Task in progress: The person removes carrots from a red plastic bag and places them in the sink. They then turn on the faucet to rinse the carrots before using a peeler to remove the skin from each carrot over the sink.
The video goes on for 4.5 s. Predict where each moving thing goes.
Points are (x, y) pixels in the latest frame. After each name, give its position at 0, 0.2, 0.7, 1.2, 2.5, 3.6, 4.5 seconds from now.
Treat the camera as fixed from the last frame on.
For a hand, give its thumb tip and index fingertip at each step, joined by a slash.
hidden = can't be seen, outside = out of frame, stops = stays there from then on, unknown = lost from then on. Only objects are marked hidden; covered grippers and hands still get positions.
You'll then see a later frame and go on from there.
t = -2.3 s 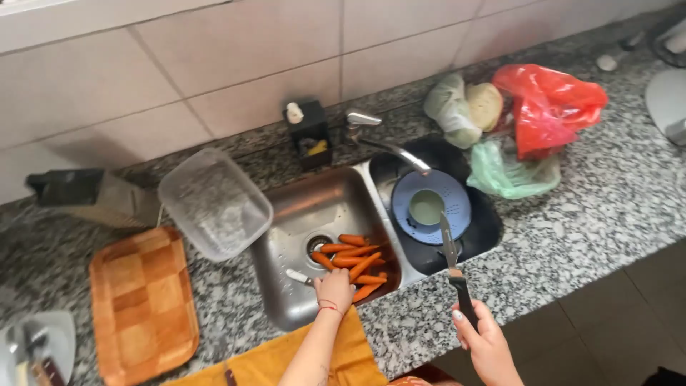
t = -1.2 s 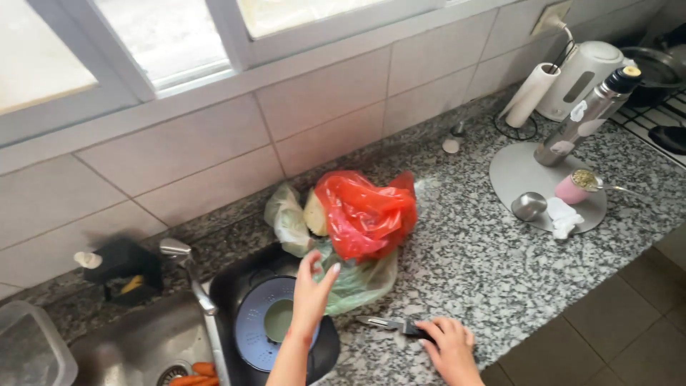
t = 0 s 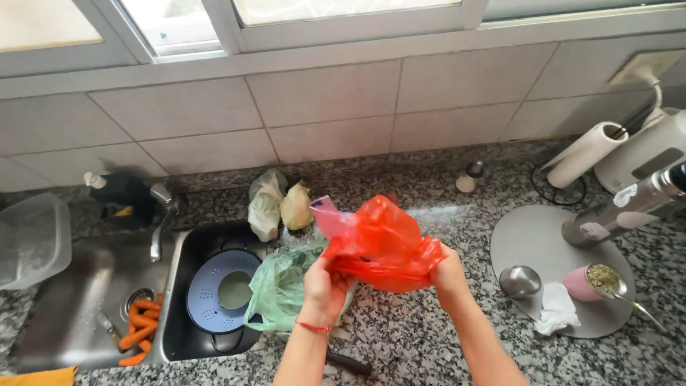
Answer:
red plastic bag: (381, 247) (384, 247) (350, 240) (345, 248) (384, 255) (381, 262) (358, 264)
left hand: (335, 247)/(343, 249) (337, 252)/(337, 242) (298, 217)/(314, 211) (339, 251)/(341, 246) (365, 249)/(370, 241) (342, 291)/(337, 293) (334, 291)/(335, 276)
right hand: (412, 262)/(419, 230) (399, 242)/(411, 212) (359, 225)/(380, 197) (362, 239)/(355, 233) (355, 327)/(368, 312) (354, 275)/(344, 264) (375, 259)/(375, 240)

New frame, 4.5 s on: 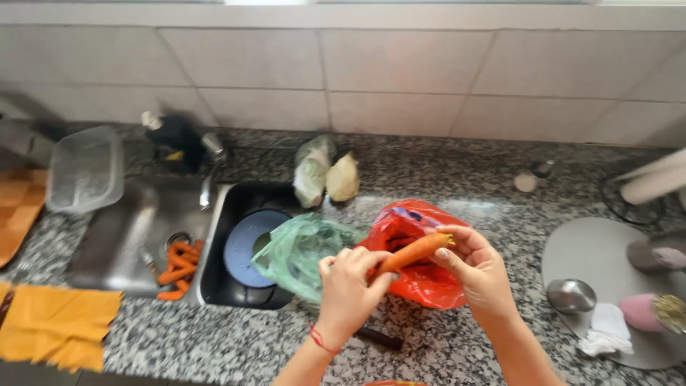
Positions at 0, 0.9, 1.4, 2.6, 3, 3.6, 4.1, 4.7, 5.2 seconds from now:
red plastic bag: (418, 252) (423, 248) (434, 243) (436, 246) (437, 246) (435, 243) (435, 243) (429, 243) (438, 242)
pair of carrots: hidden hidden hidden hidden hidden (456, 257) (315, 258) (179, 249) (178, 286)
left hand: (390, 275)/(392, 261) (403, 266)/(389, 246) (381, 252)/(401, 222) (386, 253)/(404, 216) (389, 256)/(406, 221) (435, 274)/(424, 245) (313, 254)/(323, 244) (200, 246)/(156, 246) (389, 250)/(405, 221)
right hand: (439, 251)/(440, 230) (433, 259)/(411, 232) (431, 276)/(454, 230) (433, 249)/(424, 238) (431, 234)/(428, 238) (468, 276)/(477, 275) (357, 289)/(359, 250) (487, 259)/(484, 257) (415, 224)/(410, 230)

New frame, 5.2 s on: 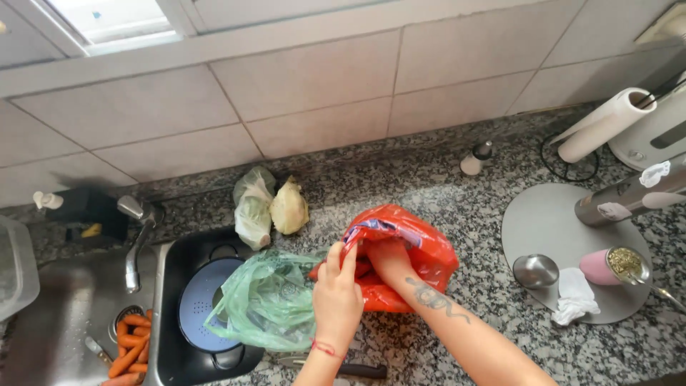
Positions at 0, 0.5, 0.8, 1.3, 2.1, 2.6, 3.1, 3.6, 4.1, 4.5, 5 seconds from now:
red plastic bag: (394, 257) (395, 266) (395, 266) (388, 265) (398, 298) (397, 296) (394, 299) (384, 298) (385, 291) (371, 302) (371, 302)
tapered carrot: hidden (402, 281) (340, 284) (232, 303) (96, 328) stops
slender carrot: hidden hidden hidden hidden hidden hidden (401, 308) (151, 298) (130, 335) hidden hidden
smooth orange carrot: hidden hidden hidden hidden hidden hidden hidden hidden hidden (378, 338) (109, 352)
left hand: (345, 282)/(354, 248) (373, 291)/(371, 266) (305, 292)/(305, 283) (193, 303)/(183, 292) (347, 309)/(365, 288) (332, 312)/(353, 280) (377, 321)/(377, 294) (161, 315)/(151, 317) (154, 333)/(120, 331) (367, 335)/(360, 307) (110, 368)/(110, 374)
right hand: (369, 242)/(366, 249) (433, 294)/(431, 272) (420, 303)/(429, 272) (370, 331)/(377, 296) (393, 326)/(408, 324) (369, 273)/(356, 282) (434, 318)/(428, 300) (359, 277)/(339, 286) (371, 294)/(371, 291) (424, 332)/(425, 311) (415, 305)/(455, 269)

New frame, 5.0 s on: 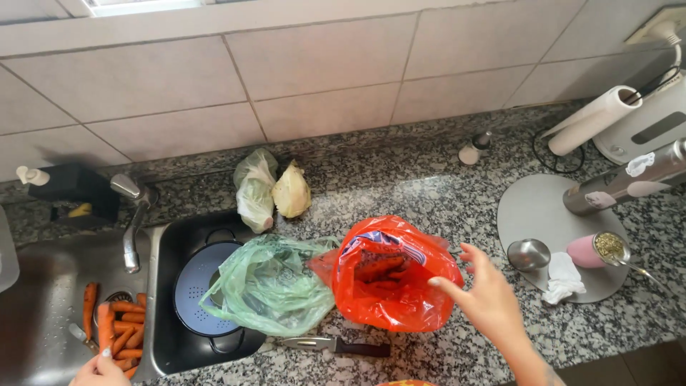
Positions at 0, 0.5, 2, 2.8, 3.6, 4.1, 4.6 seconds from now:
red plastic bag: (391, 273) (381, 263) (402, 259) (391, 262) (392, 254) stops
smooth orange carrot: (105, 332) (126, 308) hidden hidden hidden hidden hidden
thin carrot: hidden hidden (410, 269) (96, 298) stops
large blemished carrot: hidden hidden hidden hidden (418, 262) (441, 265) (440, 265)
left hand: (104, 350)/(104, 356) (362, 296)/(360, 277) (385, 271)/(381, 252) (156, 319)/(126, 319) (345, 273)/(345, 237) stops
right hand: (429, 278)/(464, 245) (430, 252)/(426, 228) (440, 284)/(442, 263) (397, 243)/(399, 237) (433, 278)/(435, 252) (480, 270)/(467, 266) (476, 270)/(461, 272)

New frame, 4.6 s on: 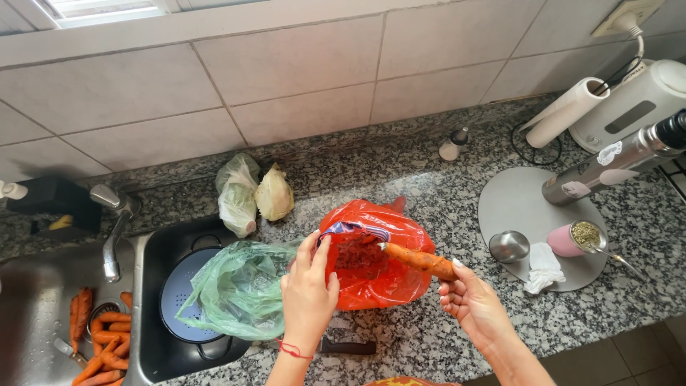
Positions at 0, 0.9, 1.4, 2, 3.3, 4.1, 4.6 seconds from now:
black-handled knife: (324, 346) (324, 346) (324, 346) (324, 346) (324, 346) (388, 341) (410, 327)
large blemished carrot: (421, 261) (414, 271) (395, 282) (394, 293) (195, 376) (306, 324) (363, 317)
left hand: (330, 275)/(327, 238) (334, 278)/(330, 242) (403, 303)/(408, 295) (396, 320)/(400, 314) outside (288, 352)/(279, 339) (348, 335)/(335, 319)
right hand: (456, 264)/(442, 266) (446, 303)/(457, 282) (424, 327)/(426, 312) (423, 358)/(413, 338) (374, 291)/(371, 290) (404, 346)/(390, 340) (398, 297)/(404, 327)

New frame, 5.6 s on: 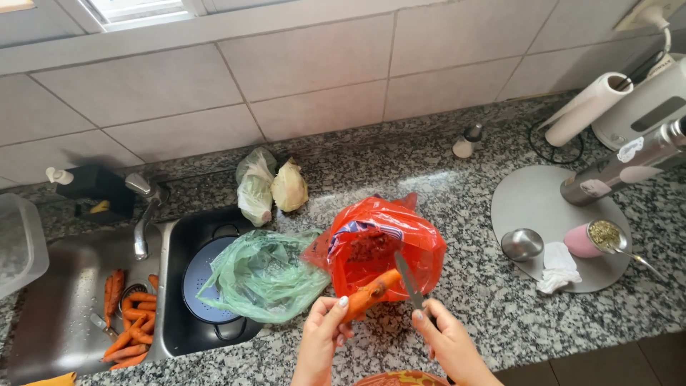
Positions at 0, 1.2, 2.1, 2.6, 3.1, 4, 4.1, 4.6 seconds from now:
black-handled knife: (417, 298) (417, 287) (415, 282) (403, 277) (391, 276) (401, 262) (404, 268) (397, 276)
large blemished carrot: (367, 295) (362, 280) (376, 286) (378, 289) (374, 289) (343, 279) (343, 283) (374, 289)
left hand: (343, 297)/(342, 306) (352, 294)/(353, 289) (360, 293)/(366, 294) (371, 299)/(374, 300) (365, 298)/(368, 299) (338, 304)/(326, 285) (332, 307)/(327, 289) (359, 317)/(362, 309)
right hand: (412, 307)/(418, 326) (394, 301)/(416, 310) (390, 314)/(415, 293) (380, 296)/(405, 293) (375, 292)/(395, 297) (417, 286)/(407, 257) (413, 286)/(409, 268) (373, 294)/(397, 293)

